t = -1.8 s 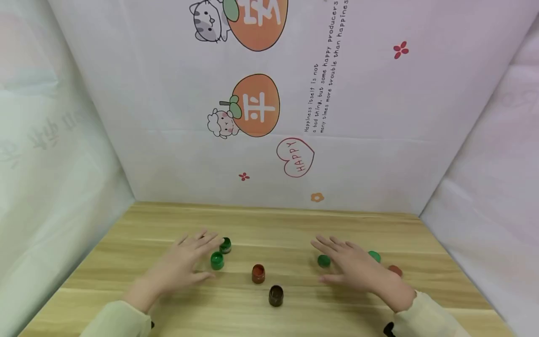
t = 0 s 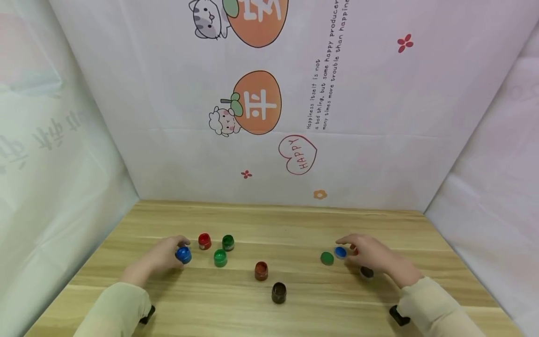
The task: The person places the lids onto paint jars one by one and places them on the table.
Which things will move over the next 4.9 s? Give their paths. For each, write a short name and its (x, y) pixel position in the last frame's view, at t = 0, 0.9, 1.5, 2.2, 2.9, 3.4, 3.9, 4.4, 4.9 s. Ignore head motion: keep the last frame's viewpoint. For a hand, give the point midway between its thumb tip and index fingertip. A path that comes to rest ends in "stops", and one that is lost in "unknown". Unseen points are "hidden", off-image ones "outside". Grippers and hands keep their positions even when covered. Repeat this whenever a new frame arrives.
blue paint jar: (184, 255) (182, 250) (191, 237) (205, 231) (226, 235) (239, 239) (247, 242) (255, 244) (263, 244)
blue lid: (340, 253) (340, 253) (340, 253) (340, 252) (340, 247) (340, 239) (322, 236) (303, 231) (287, 231)
left hand: (192, 255) (190, 253) (200, 239) (213, 234) (233, 236) (245, 241) (254, 244) (262, 246) (270, 246)
right hand: (346, 252) (366, 241) (351, 249) (342, 255) (343, 249) (340, 242) (323, 241) (306, 237) (289, 236)

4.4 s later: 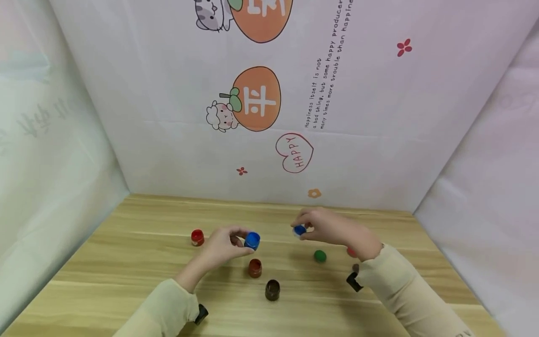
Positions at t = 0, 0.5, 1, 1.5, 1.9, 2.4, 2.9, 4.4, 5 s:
blue paint jar: (252, 242) (260, 242) (265, 244) (270, 246) stops
blue lid: (300, 229) (284, 229) (274, 233) (275, 238) stops
left hand: (258, 244) (266, 244) (272, 244) (276, 247) stops
right hand: (302, 235) (286, 234) (277, 239) (277, 242) stops

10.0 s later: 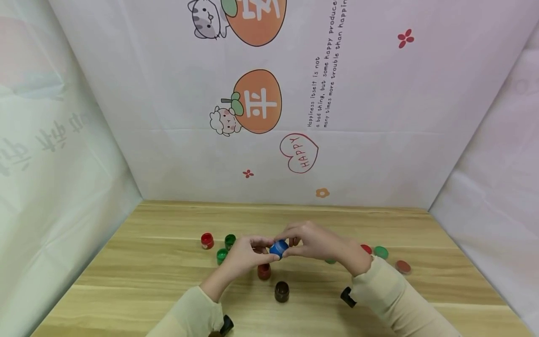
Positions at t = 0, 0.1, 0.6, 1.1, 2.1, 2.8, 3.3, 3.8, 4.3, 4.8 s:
blue paint jar: (277, 250) (277, 249) (277, 247) (275, 243) (302, 239) (316, 239) stops
blue lid: (282, 245) (282, 244) (281, 242) (279, 238) (303, 234) (316, 235) stops
reddish-brown paint jar: (264, 271) (264, 271) (264, 271) (264, 271) (264, 271) (264, 269) (264, 270) (263, 267) (262, 263) (262, 249)
left hand: (282, 250) (283, 250) (283, 248) (280, 242) (270, 270) (271, 273) (269, 274) (270, 270) (271, 266) (271, 252)
right hand: (283, 250) (283, 249) (282, 245) (278, 240) (305, 235) (318, 235) (317, 236) (322, 233) (335, 233) (361, 245)

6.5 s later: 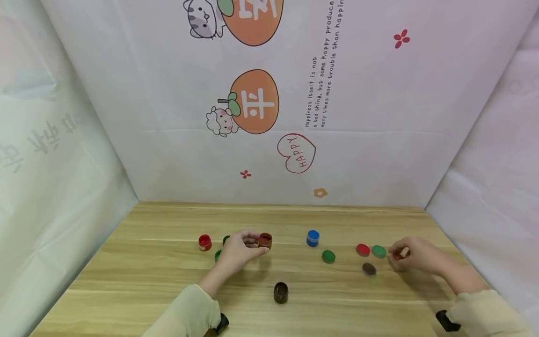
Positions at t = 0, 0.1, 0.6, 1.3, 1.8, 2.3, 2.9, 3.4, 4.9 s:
reddish-brown paint jar: (264, 242) (266, 241) (267, 241) (269, 242) (270, 244) (274, 244) stops
reddish-brown lid: (397, 256) (395, 252) (376, 240) (344, 233) (311, 232) (289, 235) (280, 238) stops
left hand: (271, 243) (271, 243) (272, 244) (274, 244) (276, 246) (280, 246) (282, 246) stops
right hand: (397, 260) (395, 257) (376, 245) (343, 239) (311, 237) (290, 240) (283, 243) stops

